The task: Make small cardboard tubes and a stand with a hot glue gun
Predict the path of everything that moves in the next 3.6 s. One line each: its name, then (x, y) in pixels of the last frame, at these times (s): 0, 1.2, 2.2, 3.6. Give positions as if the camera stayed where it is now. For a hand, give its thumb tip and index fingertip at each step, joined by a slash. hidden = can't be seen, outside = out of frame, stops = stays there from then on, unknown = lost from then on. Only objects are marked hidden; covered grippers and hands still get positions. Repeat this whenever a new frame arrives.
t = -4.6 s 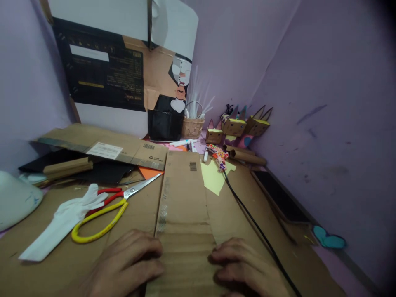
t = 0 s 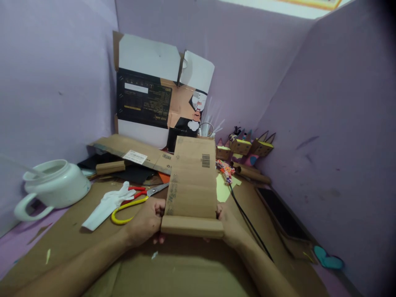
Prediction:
brown cardboard strip with barcode: (193, 188) (187, 190) hidden (192, 178)
left hand: (173, 229)/(182, 222) (175, 213)/(169, 215) (158, 195)/(163, 196) (170, 205)/(170, 203)
right hand: (199, 227)/(193, 219) (197, 211)/(191, 215) unknown

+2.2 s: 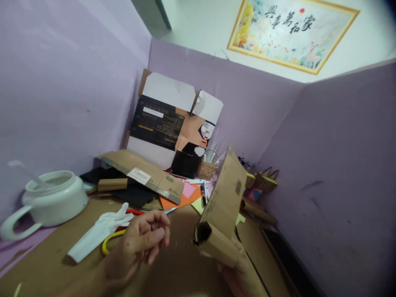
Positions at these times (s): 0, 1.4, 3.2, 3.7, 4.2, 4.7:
brown cardboard strip with barcode: hidden (198, 210) (188, 229) (190, 225) (191, 221) (193, 218)
colorful patterned hot glue gun: (230, 201) (230, 201) (230, 201) (229, 196) (237, 194) (221, 239)
left hand: (166, 229)/(168, 228) (172, 239)/(171, 235) (175, 234)/(165, 248) unknown

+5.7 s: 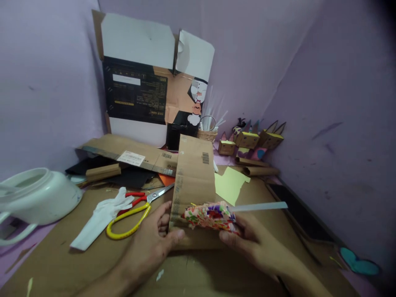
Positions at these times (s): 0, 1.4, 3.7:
colorful patterned hot glue gun: (212, 217) (200, 212) hidden
right hand: (218, 235)/(205, 221) (211, 227)/(208, 228) unknown

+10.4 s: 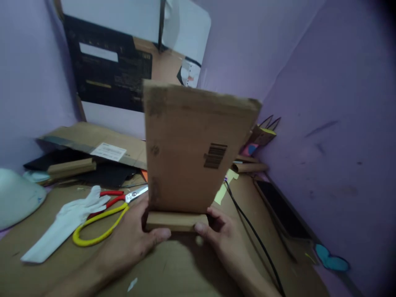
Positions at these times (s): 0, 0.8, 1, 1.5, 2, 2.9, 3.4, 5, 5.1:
brown cardboard strip with barcode: (186, 165) (182, 164) (181, 165) (185, 165) (186, 166) (183, 169) (178, 166) (189, 165) (188, 164)
left hand: (169, 224)/(170, 199) (180, 218)/(177, 186) (179, 217)/(176, 190) (176, 218)/(175, 194) (178, 223)/(182, 199) (184, 223)/(186, 202) (178, 210)/(179, 194) (183, 217)/(180, 195) (184, 217)/(182, 196)
right hand: (194, 224)/(193, 210) (185, 220)/(188, 194) (184, 219)/(186, 197) (186, 220)/(187, 195) (188, 217)/(189, 192) (185, 219)/(186, 202) (198, 202)/(194, 206) (194, 210)/(192, 204) (194, 208)/(192, 201)

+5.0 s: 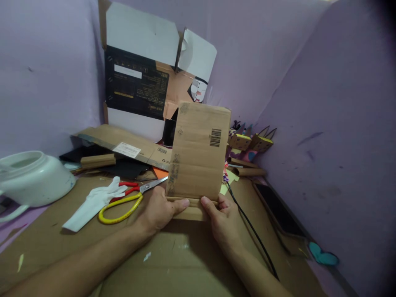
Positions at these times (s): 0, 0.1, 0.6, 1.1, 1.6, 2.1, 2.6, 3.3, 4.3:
brown cardboard strip with barcode: (197, 161) (196, 160) (209, 164) (198, 157) (197, 158) (182, 142) (203, 146) (186, 149) (189, 153)
left hand: (192, 201)/(188, 187) (193, 201)/(190, 187) (164, 169)/(175, 179) (174, 178)/(186, 181) (184, 187)/(184, 201) (179, 183)/(180, 194) (190, 198)/(187, 208) (188, 205)/(189, 197) (185, 206)/(186, 188)
right hand: (201, 197)/(199, 194) (200, 196)/(199, 192) (209, 190)/(205, 183) (201, 193)/(197, 183) (197, 201)/(196, 187) (201, 192)/(196, 189) (200, 192)/(201, 194) (200, 194)/(201, 190) (201, 197)/(198, 186)

